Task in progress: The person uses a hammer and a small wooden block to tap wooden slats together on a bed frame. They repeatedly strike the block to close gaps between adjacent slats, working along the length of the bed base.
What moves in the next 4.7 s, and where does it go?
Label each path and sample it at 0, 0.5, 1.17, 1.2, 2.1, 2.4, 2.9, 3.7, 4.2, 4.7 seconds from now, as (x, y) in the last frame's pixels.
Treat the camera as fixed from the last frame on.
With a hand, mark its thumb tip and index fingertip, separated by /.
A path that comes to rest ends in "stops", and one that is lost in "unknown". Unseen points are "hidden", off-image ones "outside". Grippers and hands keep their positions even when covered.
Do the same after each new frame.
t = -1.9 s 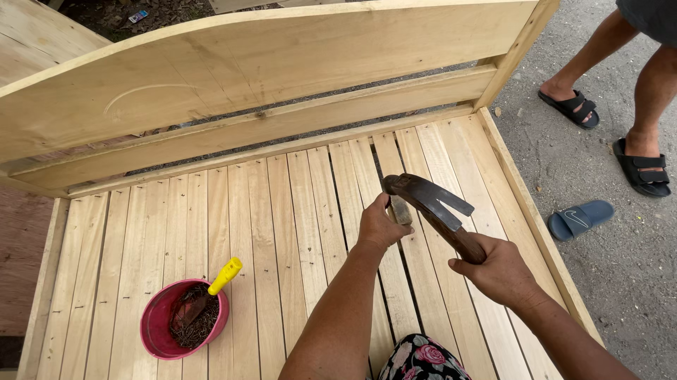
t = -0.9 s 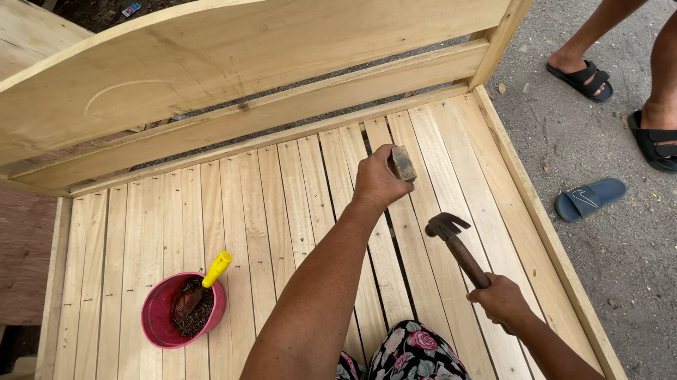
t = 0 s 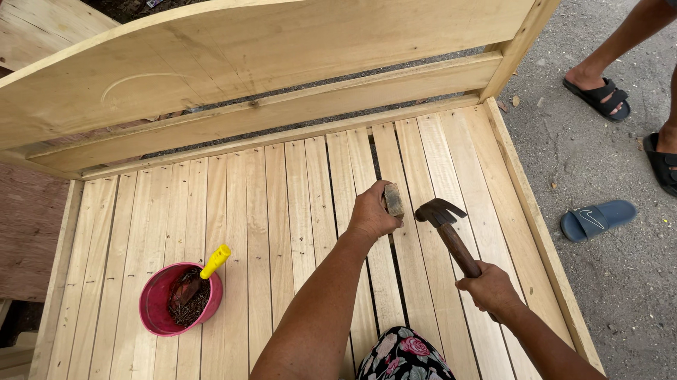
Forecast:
claw hammer with wooden handle: (453, 243) (457, 263) (457, 271) (457, 271) (447, 254) (442, 257) (436, 262) (441, 259) (429, 240) (409, 204)
small wedge-shaped wooden block: (394, 201) (392, 192) (391, 197) (391, 198) (393, 199) (393, 198) (396, 197) (362, 174) (357, 180) (354, 186)
left hand: (405, 227)/(393, 189) (405, 217)/(392, 179) (403, 222)/(389, 185) (403, 222)/(389, 185) (401, 225)/(393, 187) (402, 223)/(392, 184) (409, 224)/(394, 184) (372, 198)/(359, 160) (367, 207)/(355, 167) (370, 211)/(356, 172)
right hand: (459, 286)/(466, 282) (456, 304)/(464, 304) (453, 309)/(462, 308) (453, 310)/(462, 309) (443, 288)/(450, 288) (442, 292)/(447, 288) (445, 297)/(448, 290) (438, 296)/(446, 294) (426, 274)/(435, 274) (415, 250)/(428, 254)

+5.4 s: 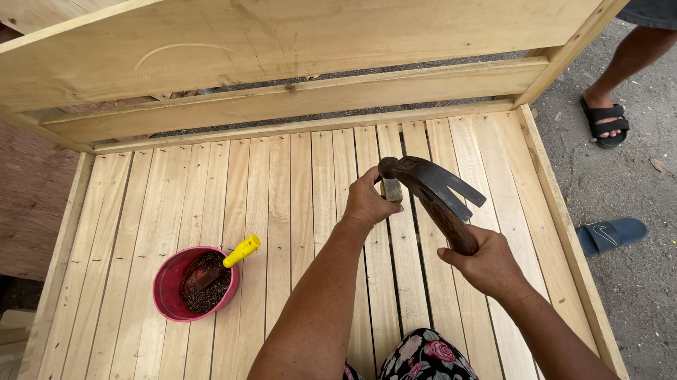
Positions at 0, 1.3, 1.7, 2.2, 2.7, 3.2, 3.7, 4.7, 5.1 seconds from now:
claw hammer with wooden handle: (439, 208) (465, 219) (430, 213) (431, 220) (435, 226) (460, 223) (441, 235) (449, 246) (454, 192)
small wedge-shaped wooden block: (391, 189) (400, 184) (389, 191) (389, 192) (392, 192) (400, 184) (387, 177) (382, 172) (386, 181)
left hand: (406, 210)/(392, 172) (415, 207)/(399, 169) (407, 212)/(393, 174) (407, 218)/(393, 177) (408, 218)/(396, 179) (412, 195)/(385, 164) (400, 191)/(390, 188) (392, 190)/(386, 187) (384, 152)/(391, 165)
right hand: (439, 252)/(454, 256) (459, 266)/(469, 270) (437, 263)/(445, 259) (438, 270)/(446, 264) (443, 272)/(452, 264) (450, 264)/(458, 268) (438, 267)/(451, 272) (446, 279)/(457, 281) (441, 238)/(455, 249)

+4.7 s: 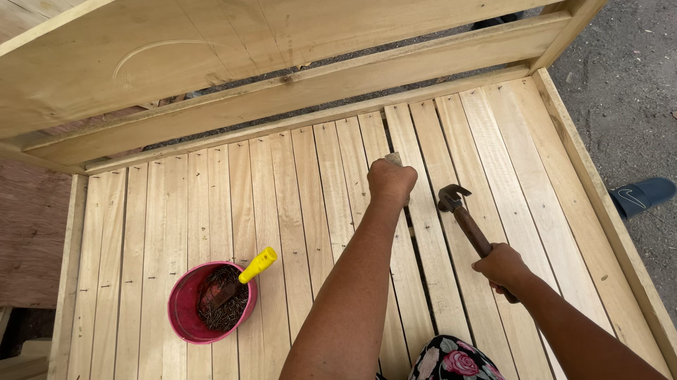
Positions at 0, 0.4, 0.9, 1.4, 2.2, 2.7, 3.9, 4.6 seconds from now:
claw hammer with wooden handle: (471, 230) (477, 175) (448, 190) (445, 200) (441, 200) (504, 166) (448, 211) (456, 217)
small wedge-shaped wooden block: (394, 160) (398, 169) (404, 181) (402, 185) (404, 187) (404, 176) (399, 189) (402, 186)
left hand: (406, 179)/(399, 176) (393, 139)/(401, 152) (363, 159)/(402, 152) (363, 155)/(405, 148) (390, 178)/(402, 154) (418, 198)/(400, 159) (417, 207)/(399, 168) (418, 206)/(399, 165)
right hand: (471, 265)/(483, 265) (467, 226)/(484, 235) (461, 241)/(477, 243) (457, 241)/(466, 239) (454, 247)/(464, 240) (466, 214)/(483, 224) (465, 252)/(476, 254) (469, 255)/(480, 256)

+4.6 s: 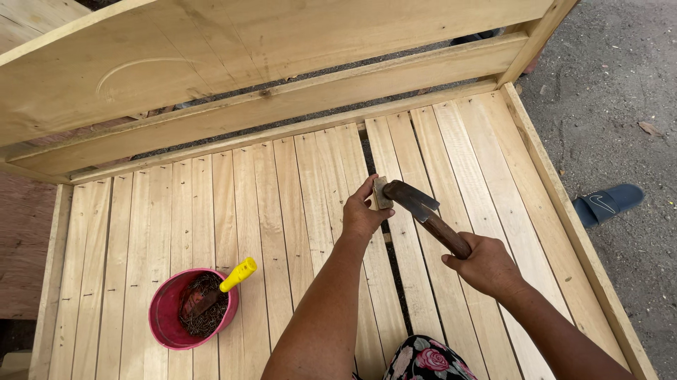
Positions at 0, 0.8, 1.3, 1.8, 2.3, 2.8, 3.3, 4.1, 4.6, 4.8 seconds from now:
claw hammer with wooden handle: (433, 223) (425, 209) (425, 214) (429, 216) (432, 214) (466, 221) (464, 214) (460, 226) (435, 242) (463, 254)
right hand: (445, 260)/(456, 260) (436, 251)/(450, 253) (438, 257)/(450, 259) (437, 255)/(450, 257) (443, 260)/(456, 262) (458, 263)/(471, 267) (450, 251)/(468, 263) (458, 266)/(469, 260) (442, 281)/(450, 279) (443, 273)/(453, 273)

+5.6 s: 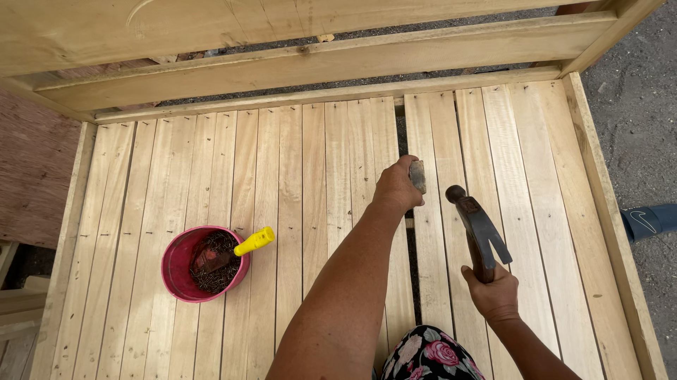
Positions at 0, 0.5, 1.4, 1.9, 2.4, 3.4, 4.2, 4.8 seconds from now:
claw hammer with wooden handle: (478, 240) (459, 228) (451, 221) (446, 221) (446, 222) stops
small wedge-shaped wooden block: (417, 176) (420, 180) (422, 199) (422, 210) (416, 205) (370, 192) (356, 195) (375, 194)
left hand: (424, 204)/(416, 162) (424, 205)/(415, 164) (425, 173)/(395, 186) (426, 187)/(426, 196) (429, 182)/(426, 193) (375, 171)/(373, 186) (362, 178)/(365, 192) (378, 175)/(378, 188)
right hand: (463, 268)/(473, 274) (464, 267)/(472, 268) (454, 256)/(462, 258) (450, 255)/(457, 257) (444, 253)/(452, 257) (448, 262)/(456, 265) (451, 260)/(458, 263) (456, 261)/(465, 264)

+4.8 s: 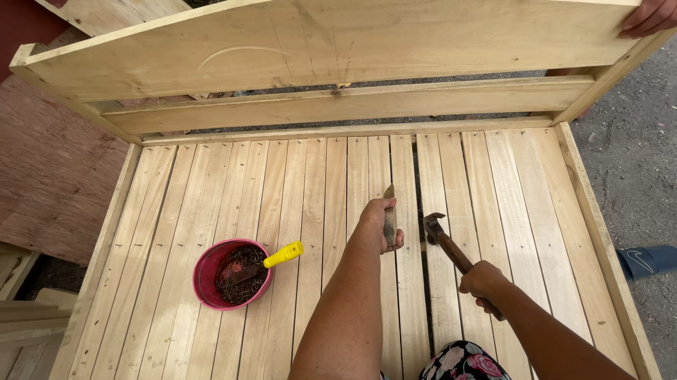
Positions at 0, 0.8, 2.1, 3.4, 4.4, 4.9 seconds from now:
claw hammer with wooden handle: (455, 254) (452, 258) (451, 196) (434, 216) (441, 212) (435, 228)
small wedge-shaped wooden block: (389, 218) (414, 187) (402, 183) (400, 199) (400, 198) (394, 198)
left hand: (393, 201)/(392, 214) (423, 210)/(410, 174) (419, 207)/(404, 174) (414, 216)/(397, 181) (408, 221)/(395, 184) (403, 222)/(391, 186)
right hand: (463, 288)/(472, 291) (451, 290)/(461, 293) (442, 242)/(457, 248) (443, 256)/(451, 255) (449, 254)/(461, 258) (441, 268)/(451, 271)

